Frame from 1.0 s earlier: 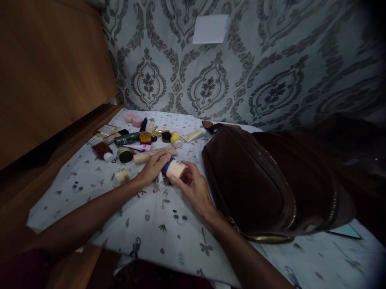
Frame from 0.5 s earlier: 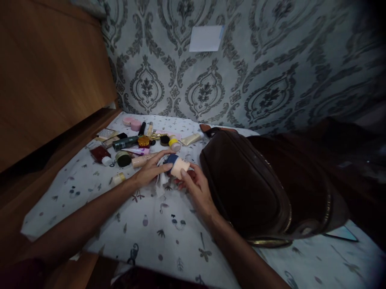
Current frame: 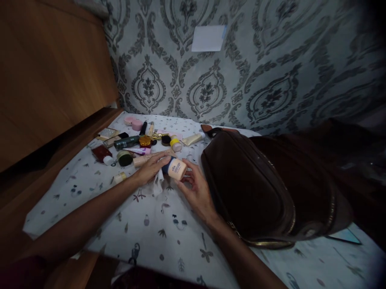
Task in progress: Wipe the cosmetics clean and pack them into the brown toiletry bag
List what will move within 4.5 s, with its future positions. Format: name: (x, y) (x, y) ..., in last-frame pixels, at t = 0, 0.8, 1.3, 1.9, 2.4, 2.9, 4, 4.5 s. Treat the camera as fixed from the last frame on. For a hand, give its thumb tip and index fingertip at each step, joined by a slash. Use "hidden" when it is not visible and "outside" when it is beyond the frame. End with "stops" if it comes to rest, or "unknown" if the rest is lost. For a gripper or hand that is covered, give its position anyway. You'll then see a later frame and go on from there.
left hand: (172, 156)/(175, 161) (173, 160)/(176, 160) (172, 157)/(175, 161) (174, 162)/(177, 158) (173, 168)/(177, 159) (174, 161)/(177, 160) (172, 161)/(176, 161) (171, 172)/(175, 157)

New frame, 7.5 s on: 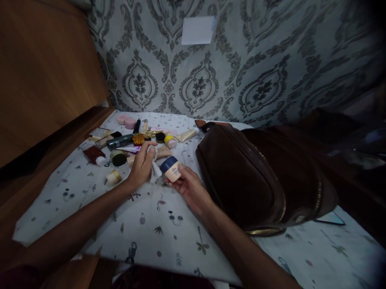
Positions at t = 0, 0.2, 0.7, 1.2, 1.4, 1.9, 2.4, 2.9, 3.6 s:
cream jar with blue lid: (171, 169) (175, 176) (163, 173) (166, 179) (175, 170) (170, 173) (176, 178) (305, 146) (254, 140)
white wipe: (155, 168) (153, 171) (149, 182) (163, 162) (160, 179) (155, 186) (156, 196) (264, 174) (260, 178)
left hand: (158, 149)/(163, 149) (174, 173)/(180, 166) (162, 147)/(171, 159) (159, 149)/(173, 157) (164, 155)/(172, 150) (168, 154)/(169, 156) (169, 165)/(171, 160) (281, 198)/(279, 180) (273, 200)/(277, 182)
right hand: (176, 164)/(175, 167) (174, 168)/(173, 170) (165, 180)/(169, 166) (155, 190)/(164, 170) (164, 178)/(174, 162) (161, 182)/(172, 162) (173, 199)/(186, 165) (296, 150)/(306, 133) (252, 148)/(260, 133)

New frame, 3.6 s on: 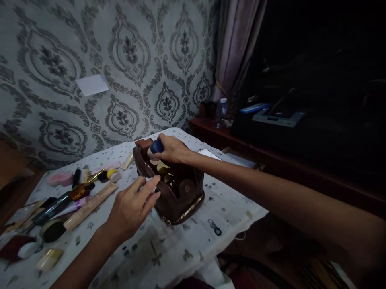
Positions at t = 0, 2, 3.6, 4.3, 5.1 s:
cream jar with blue lid: (156, 150) (145, 152) hidden hidden hidden
white wipe: (148, 181) hidden (123, 207) (98, 213) (82, 241)
pale gold tube with white cap: (128, 162) (128, 162) hidden (108, 230) (98, 225)
left hand: (157, 192)/(160, 177) (130, 209)/(130, 201) (120, 210)/(121, 211) (94, 217)/(102, 212) (93, 206)/(98, 203)
right hand: (155, 156)/(157, 143) (146, 146)/(137, 139) unknown

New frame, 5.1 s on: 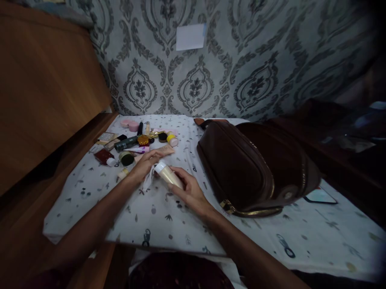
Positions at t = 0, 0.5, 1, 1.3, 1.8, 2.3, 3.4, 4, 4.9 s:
white wipe: (148, 178) (152, 173) (151, 175) (158, 171) (158, 175) (155, 172) (155, 173) (157, 172) (154, 166)
pale gold tube with white cap: (169, 175) (176, 176) (174, 170) (178, 175) (174, 173) (174, 178) (173, 171) (177, 171) (175, 163)
left hand: (162, 157)/(164, 157) (166, 159)/(168, 156) (163, 154)/(162, 161) (167, 162)/(171, 156) (166, 164)/(171, 157) (164, 158)/(164, 155) (163, 164)/(168, 154) (166, 162)/(168, 153) (162, 156)/(163, 148)
right hand: (169, 184)/(166, 169) (177, 169)/(169, 171) (177, 175)/(172, 166) (180, 170)/(173, 168) (176, 175)/(174, 167) (178, 177)/(175, 164) (179, 177)/(177, 170) (182, 165)/(180, 170) (184, 165)/(181, 179)

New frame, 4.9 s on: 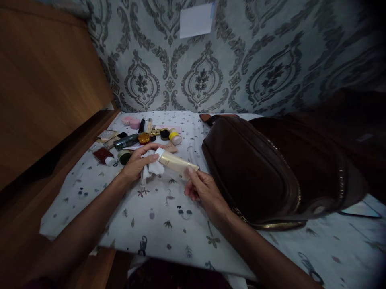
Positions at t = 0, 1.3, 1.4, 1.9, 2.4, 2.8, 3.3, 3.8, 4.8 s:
white wipe: (153, 167) (164, 187) (164, 187) (167, 180) (159, 181) (153, 181) (145, 182) (145, 166) (153, 165)
pale gold tube with white cap: (176, 164) (175, 161) (175, 162) (180, 171) (172, 173) (179, 179) (163, 178) stops
left hand: (161, 155)/(162, 147) (179, 170)/(179, 161) (180, 173)/(180, 163) (174, 174)/(179, 164) (165, 158)/(169, 152) (180, 175)/(184, 174) (164, 157)/(160, 165) (145, 140)/(150, 149) (151, 146)/(155, 145)
right hand: (185, 166)/(182, 181) (174, 178)/(176, 181) (174, 178)/(177, 183) (184, 171)/(187, 160) (178, 178)/(179, 167) (175, 184)/(177, 176) (174, 187)/(174, 176) (173, 191)/(170, 179) (172, 181)/(167, 176)

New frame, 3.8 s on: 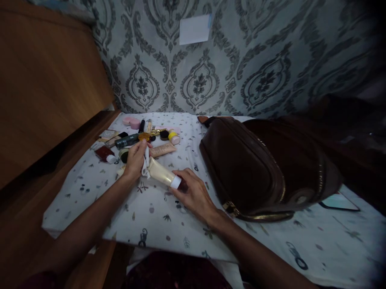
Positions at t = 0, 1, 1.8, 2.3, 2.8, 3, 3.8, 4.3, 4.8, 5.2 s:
white wipe: (146, 163) (154, 163) (153, 162) (158, 154) (166, 164) (164, 164) (164, 165) (170, 169) (215, 171) (261, 174)
pale gold tube with white cap: (163, 174) (165, 172) (164, 175) (166, 176) (175, 169) (174, 168) (174, 168) (194, 174) outside outside
left hand: (146, 138)/(151, 147) (152, 144)/(156, 143) (148, 143)/(155, 145) (152, 146)/(158, 148) (168, 152)/(170, 151) (166, 153)/(167, 151) (167, 155)/(167, 154) (181, 151)/(177, 162) unknown
right hand: (173, 187)/(170, 175) (172, 176)/(167, 172) (166, 187)/(163, 176) (163, 192)/(165, 177) (167, 185)/(171, 172) (167, 186)/(170, 173) (168, 185)/(171, 170) (193, 181)/(195, 171) unknown

